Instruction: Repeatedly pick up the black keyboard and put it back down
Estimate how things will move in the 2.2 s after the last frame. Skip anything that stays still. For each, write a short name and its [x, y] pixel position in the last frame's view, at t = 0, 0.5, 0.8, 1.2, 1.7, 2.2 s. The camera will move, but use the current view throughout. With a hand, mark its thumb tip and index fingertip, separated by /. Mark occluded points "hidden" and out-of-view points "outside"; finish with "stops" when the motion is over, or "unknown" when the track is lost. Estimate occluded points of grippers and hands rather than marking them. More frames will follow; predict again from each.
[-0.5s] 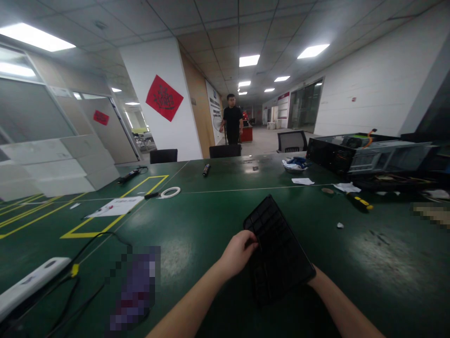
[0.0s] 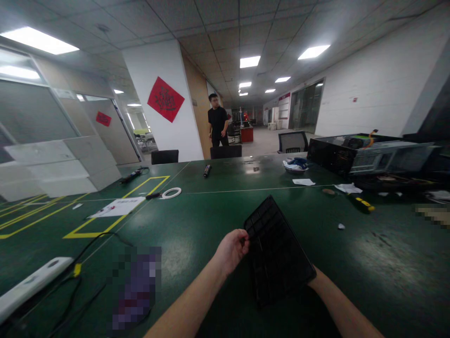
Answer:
black keyboard: [278, 251] [273, 245] [191, 199] [161, 212] stops
small black handheld device: hidden hidden [269, 249] [267, 250] [274, 242] [319, 234]
left hand: [247, 235]/[248, 236] [255, 247]/[251, 235] [193, 202]/[185, 209] [170, 209]/[159, 215] [160, 228]/[162, 229] [203, 232]/[209, 232]
right hand: [280, 235]/[269, 237] [271, 251]/[265, 241] [272, 260]/[264, 240] [270, 260]/[263, 240] [277, 251]/[271, 232] [319, 239]/[319, 226]

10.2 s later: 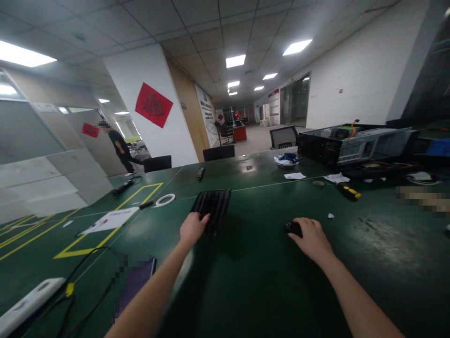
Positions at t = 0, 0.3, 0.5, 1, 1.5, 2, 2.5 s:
black keyboard: [210, 211] [182, 217] [165, 220] stops
right hand: [291, 232]/[294, 220] [292, 222]/[297, 215] [295, 220]/[298, 214] [304, 217]/[305, 213] [304, 217]/[305, 213] [301, 218]/[303, 214] [288, 231]/[291, 221]

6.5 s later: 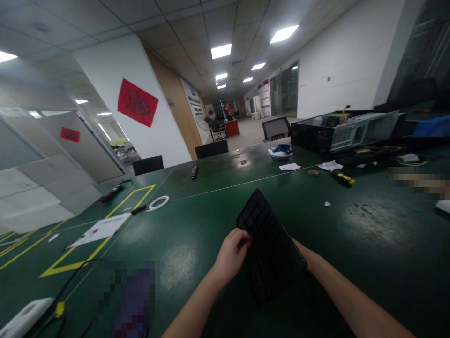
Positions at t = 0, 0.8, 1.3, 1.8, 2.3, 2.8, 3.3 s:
black keyboard: [270, 248] [273, 249] [175, 210] [157, 225] stops
left hand: [247, 245]/[250, 245] [258, 255]/[254, 240] [180, 211]/[172, 222] [164, 222]/[165, 215] [198, 243]/[197, 238] unknown

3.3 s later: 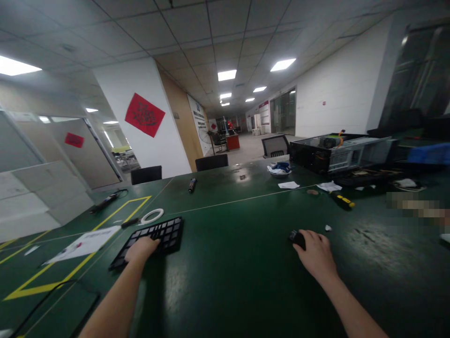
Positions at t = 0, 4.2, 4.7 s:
black keyboard: [150, 241] [274, 272] [189, 228]
left hand: [161, 240]/[154, 246] [259, 272]/[255, 260] [190, 231]/[182, 239]

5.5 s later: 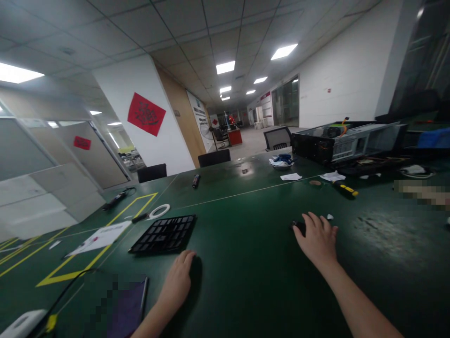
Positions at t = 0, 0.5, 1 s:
left hand: [179, 268]/[194, 253] [187, 271]/[193, 271] [162, 233]/[157, 240]

